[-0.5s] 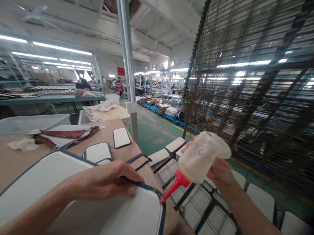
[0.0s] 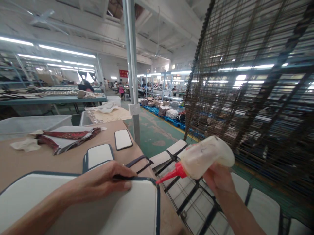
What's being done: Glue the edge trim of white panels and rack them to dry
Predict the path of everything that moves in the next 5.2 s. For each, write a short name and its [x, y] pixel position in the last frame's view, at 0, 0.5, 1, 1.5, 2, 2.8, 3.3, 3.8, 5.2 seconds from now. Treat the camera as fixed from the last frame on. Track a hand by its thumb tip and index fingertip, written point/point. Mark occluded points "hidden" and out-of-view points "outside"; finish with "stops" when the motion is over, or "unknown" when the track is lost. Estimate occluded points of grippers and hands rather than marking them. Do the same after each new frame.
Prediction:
glue bottle with red nozzle: [201, 159] [188, 156] [190, 162] [193, 169] [191, 165] [189, 161] [182, 148] [176, 146] [169, 185]
long white panel with dark trim: hidden [81, 214] [83, 215] [87, 215] [89, 210] [104, 193] [118, 184] [125, 187] [117, 232]
right hand: [210, 162]/[206, 144] [194, 152]/[193, 146] [197, 160]/[192, 144] [198, 167]/[193, 147] unknown

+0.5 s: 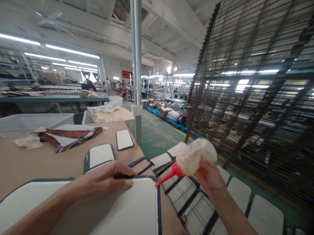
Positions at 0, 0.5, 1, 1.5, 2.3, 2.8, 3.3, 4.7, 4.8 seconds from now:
glue bottle with red nozzle: [192, 159] [195, 165] [198, 172] [196, 169] [194, 164] [187, 150] [181, 149] [173, 188] [173, 191]
long white panel with dark trim: [86, 214] [88, 215] [91, 215] [93, 211] [108, 194] [121, 185] [128, 188] [119, 234] [118, 234]
left hand: [135, 184]/[140, 187] [134, 176]/[136, 185] [132, 170]/[131, 178] [127, 166]/[128, 174] [123, 161]/[125, 159] [123, 157]/[123, 159] [123, 162]/[124, 164] [117, 184]/[115, 190] [117, 185]/[116, 189]
right hand: [199, 155]/[198, 148] [203, 163]/[197, 147] [205, 170]/[198, 150] unknown

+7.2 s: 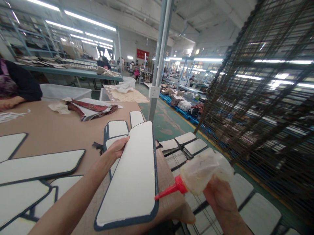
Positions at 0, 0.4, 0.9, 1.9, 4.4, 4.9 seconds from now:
glue bottle with red nozzle: [201, 173] [201, 172] [204, 170] [183, 175] [181, 164] [226, 140]
long white panel with dark trim: [132, 174] [131, 168] [133, 156] [133, 145] [153, 152] [144, 156]
left hand: [132, 138]/[135, 137] [125, 136]/[130, 135] [117, 133]/[121, 132] [113, 131]/[114, 128] [159, 137]/[161, 134] unknown
right hand: [213, 173]/[204, 153] [211, 173]/[208, 158] [212, 171]/[215, 160] [192, 176]/[193, 165] [192, 164]/[179, 159] [237, 140]/[233, 134]

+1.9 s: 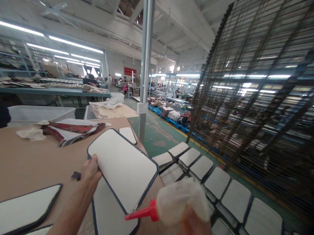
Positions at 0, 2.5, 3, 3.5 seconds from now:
glue bottle with red nozzle: [179, 202] [176, 186] [215, 155] [210, 156]
long white panel with dark trim: [123, 168] [145, 176] [134, 185] [118, 198]
left hand: [99, 156]/[100, 152] [150, 158]/[152, 153] unknown
right hand: [189, 203]/[188, 186] [188, 184]/[174, 180] [224, 155]/[220, 147] [218, 157]/[212, 146]

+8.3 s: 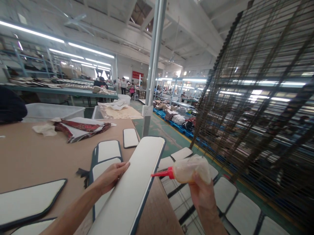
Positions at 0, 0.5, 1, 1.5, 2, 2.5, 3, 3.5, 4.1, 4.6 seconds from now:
glue bottle with red nozzle: [189, 170] [186, 176] [182, 186] [177, 202] [180, 169] [183, 174] [185, 163] [191, 155] [179, 170] [189, 155]
long white panel with dark trim: [130, 187] [128, 190] [128, 185] [127, 172] [129, 174] [129, 177] [131, 175] [131, 172] [135, 177] [151, 178]
left hand: [134, 164]/[135, 169] [134, 160]/[133, 164] [133, 155]/[132, 160] [128, 150]/[127, 154] [131, 150]/[129, 154] [132, 151]/[130, 155] [131, 157]/[131, 160] [129, 158]/[131, 161] [134, 160]/[133, 164] [145, 172]/[150, 158]
right hand: [194, 171]/[196, 163] [191, 178]/[192, 168] [188, 187]/[189, 174] [185, 202]/[183, 185] [185, 170]/[189, 158] [188, 177]/[186, 167] [190, 165]/[194, 156] [196, 156]/[202, 148] [186, 168]/[185, 157] [194, 156]/[196, 149]

